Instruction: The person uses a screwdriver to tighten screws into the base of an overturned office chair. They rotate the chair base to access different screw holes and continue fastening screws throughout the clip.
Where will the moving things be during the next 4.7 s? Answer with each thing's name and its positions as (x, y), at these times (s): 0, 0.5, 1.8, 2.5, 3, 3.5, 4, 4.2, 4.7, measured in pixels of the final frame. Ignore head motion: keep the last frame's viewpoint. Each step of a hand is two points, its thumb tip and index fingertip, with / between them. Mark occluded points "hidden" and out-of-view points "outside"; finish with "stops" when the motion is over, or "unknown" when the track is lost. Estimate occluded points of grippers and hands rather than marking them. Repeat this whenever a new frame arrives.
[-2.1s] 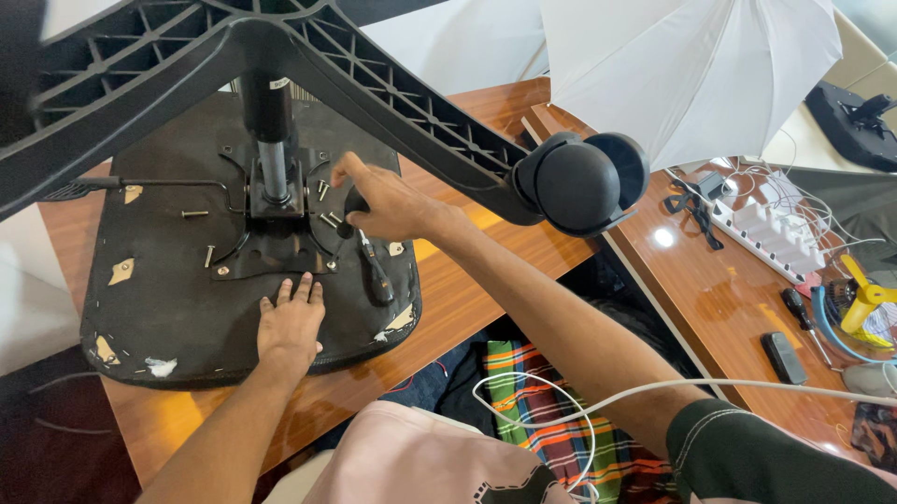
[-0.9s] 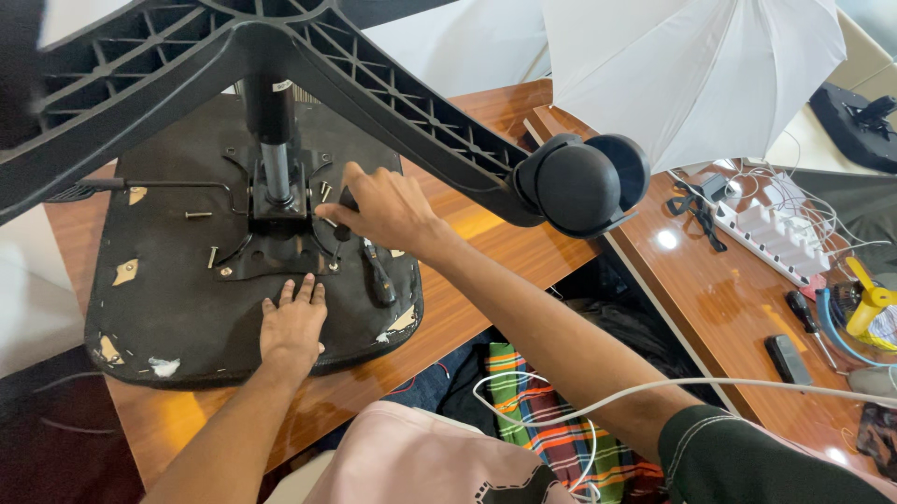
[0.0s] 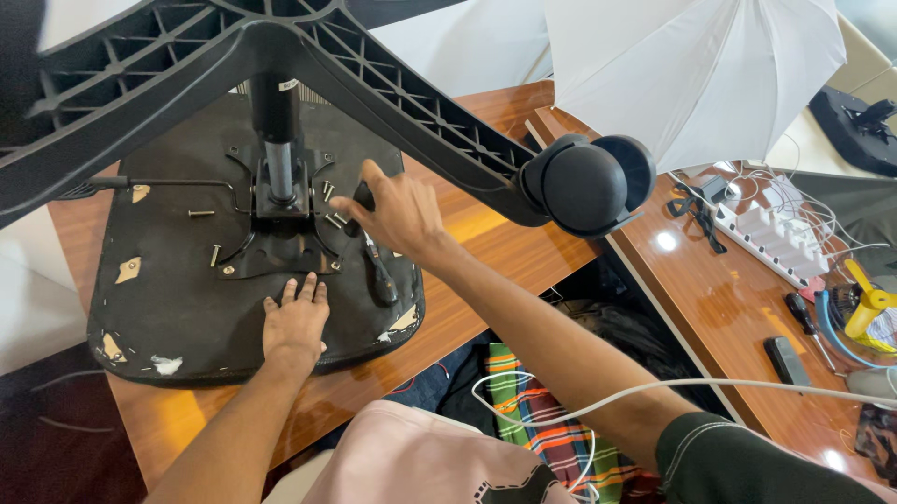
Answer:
right hand: (338, 208)/(372, 191) (339, 211)/(351, 185) (338, 216)/(361, 200) (351, 227)/(351, 205) (332, 228)/(346, 204) (363, 228)/(356, 211) stops

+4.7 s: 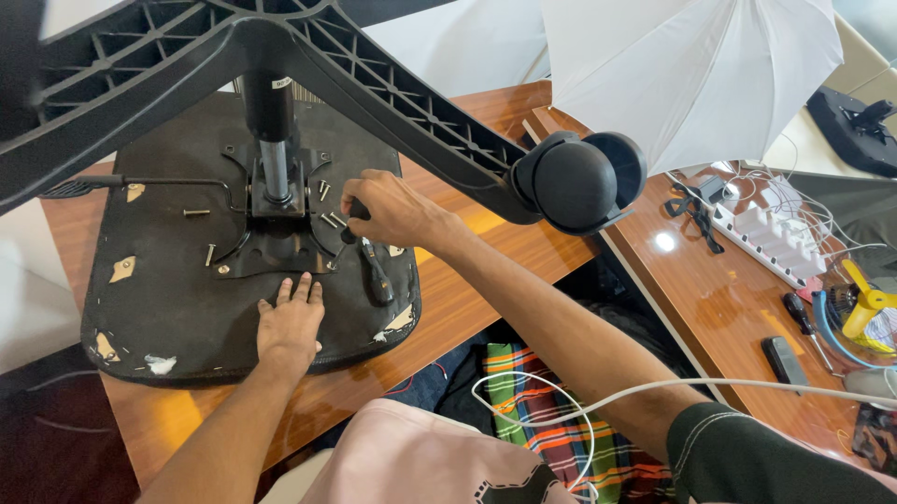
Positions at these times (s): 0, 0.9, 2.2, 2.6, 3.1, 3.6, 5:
right hand: (358, 226)/(354, 211) (350, 229)/(342, 213) (353, 227)/(351, 210) (361, 216)/(383, 206) (366, 221)/(351, 213) (349, 229)/(349, 219) (351, 235)/(348, 228)

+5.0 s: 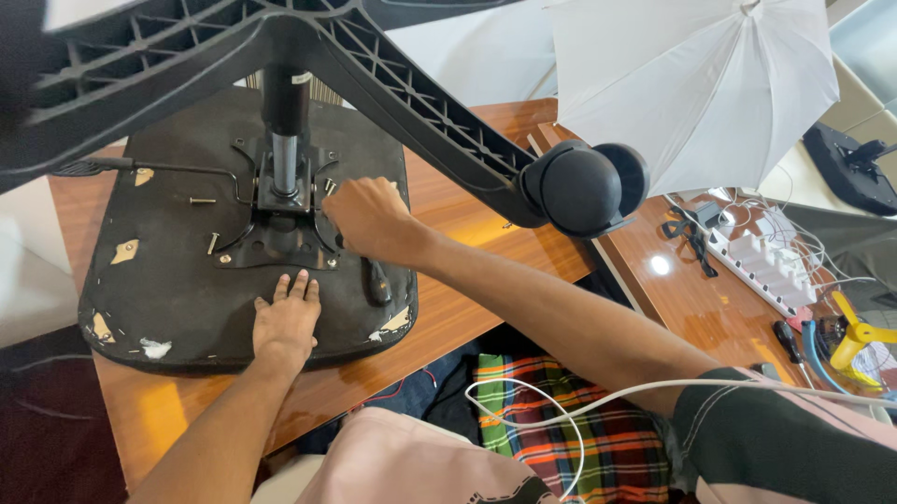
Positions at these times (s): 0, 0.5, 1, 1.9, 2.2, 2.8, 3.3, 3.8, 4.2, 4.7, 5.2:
black office chair: (285, 182) (285, 182) (285, 182) (306, 178) (295, 183) (299, 185) (304, 187) (308, 191) (306, 187) (297, 185) (310, 195)
black-handled screwdriver: (345, 241) (336, 237) (370, 234) (441, 236) (422, 234) (412, 248) (384, 300) (442, 257) (458, 192) (447, 220) hidden
left hand: (310, 342)/(312, 280) (312, 342)/(313, 282) (310, 342)/(310, 281) (296, 367)/(274, 372) (320, 355)/(307, 367) (287, 363)/(274, 368) (204, 310)/(195, 296) (249, 388)/(246, 392) (290, 382)/(283, 378) (218, 388)/(203, 380) (180, 335)/(148, 338)
right hand: (353, 232)/(350, 225) (338, 209)/(335, 197) (377, 236)/(400, 233) (419, 249)/(432, 261) (403, 251)/(419, 260) (395, 267)/(410, 274) (356, 315)/(367, 331) (433, 273)/(437, 286) (441, 208)/(455, 212) (438, 247)/(455, 248) (415, 315)/(433, 316)

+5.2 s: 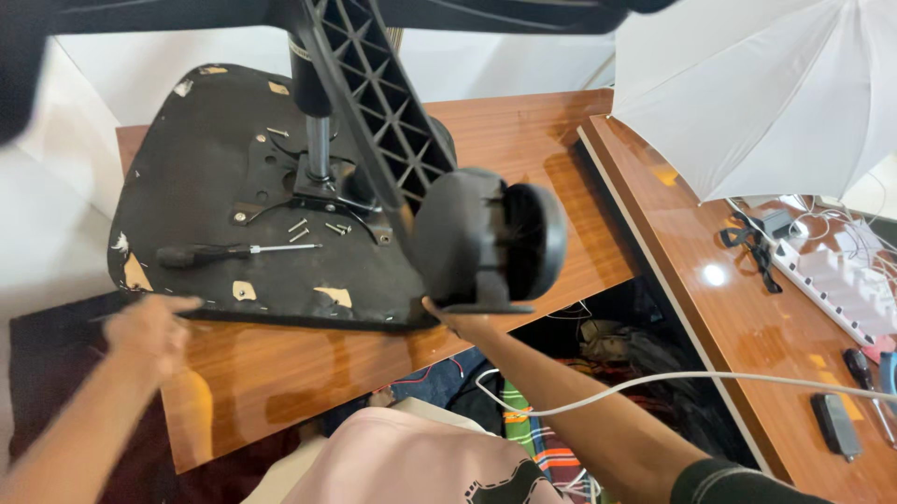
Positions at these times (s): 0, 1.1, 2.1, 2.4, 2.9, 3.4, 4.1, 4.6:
black office chair: (320, 174) (289, 159) (287, 167) (286, 172) (282, 170) (282, 170) (282, 170) (275, 176)
black-handled screwdriver: hidden (337, 330) (446, 179) (449, 196) (461, 256) (465, 304) (456, 306) (573, 221)
left hand: (192, 301)/(163, 301) (277, 303)/(201, 274) (297, 354)/(283, 353) (279, 366)/(266, 367) (266, 254)/(260, 235) (271, 253)/(278, 244) (268, 261)/(268, 265) (300, 293)/(293, 298)
right hand: (422, 300)/(442, 303) (322, 353)/(337, 372) (437, 206)/(447, 202) (439, 221)/(454, 219) (452, 267)/(460, 275) (457, 318)/(459, 317) (445, 317)/(457, 333) (646, 163)/(603, 90)

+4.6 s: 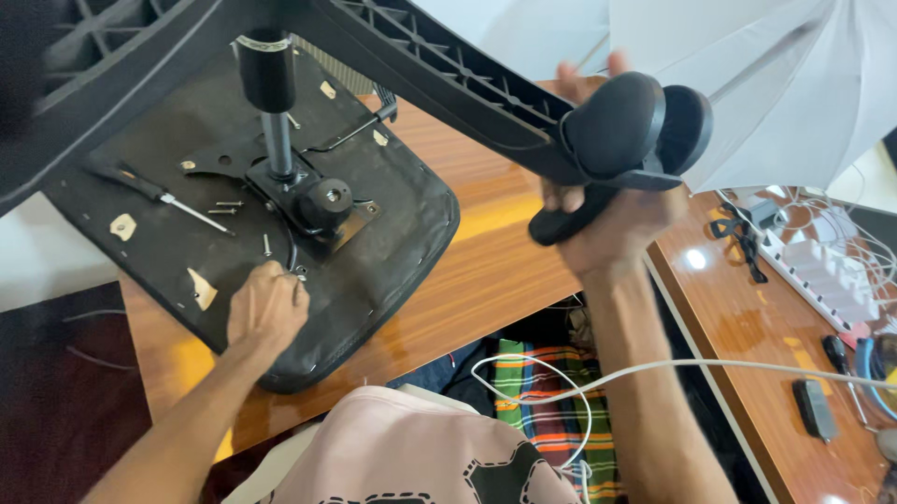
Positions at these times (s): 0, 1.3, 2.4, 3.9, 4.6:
black-handled screwdriver: (582, 213) (393, 261) (351, 273) (322, 231) (325, 232)
silver screw: hidden (338, 277) (293, 266) stops
left hand: (300, 286)/(293, 291) (339, 282)/(337, 279) (299, 261)/(301, 265) (294, 266)/(300, 268) (297, 270)/(304, 273)
right hand: (655, 156)/(612, 83) (362, 271)/(371, 275) (371, 290)/(362, 268) (339, 220)/(331, 213) (338, 223)/(328, 215)

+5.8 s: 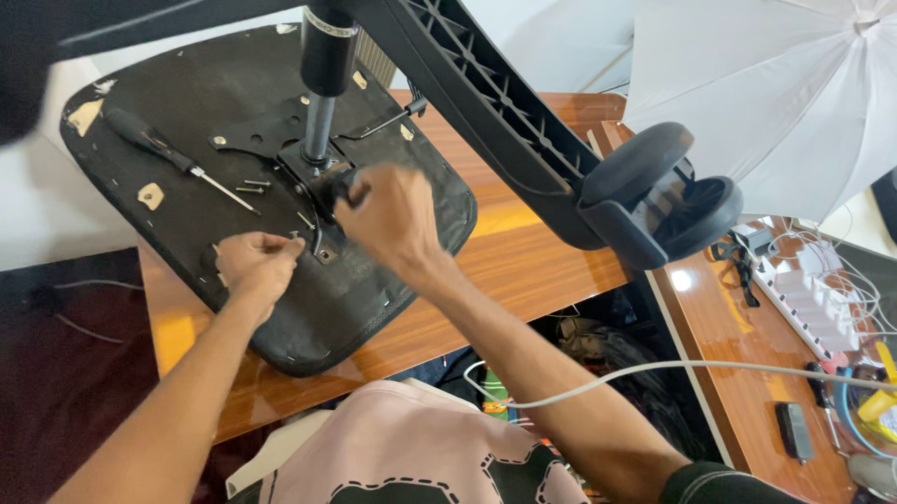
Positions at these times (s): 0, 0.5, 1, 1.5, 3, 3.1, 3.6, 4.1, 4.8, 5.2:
black-handled screwdriver: (348, 207) (415, 222) (416, 246) (375, 247) (326, 236) (324, 238) (321, 239) (317, 248) (326, 223) (326, 223)
silver screw: (294, 237) (308, 254) (316, 259) (311, 259) (316, 257) (315, 256) (314, 260) (312, 260) hidden hidden
left hand: (299, 242)/(291, 248) (317, 255)/(310, 246) (315, 265)/(322, 255) (321, 266)/(314, 255) (316, 265)/(310, 253) (314, 266)/(310, 254) (317, 269)/(314, 258) (309, 270)/(310, 260) (332, 230)/(325, 222) (332, 235)/(328, 222)
right hand: (342, 200)/(358, 201) (428, 199)/(444, 204) (430, 234)/(445, 232) (391, 242)/(400, 229) (314, 230)/(333, 200) (313, 218)/(335, 196) (313, 219)/(313, 186) (308, 241)/(294, 215) (330, 210)/(329, 190) (313, 190)/(338, 183)

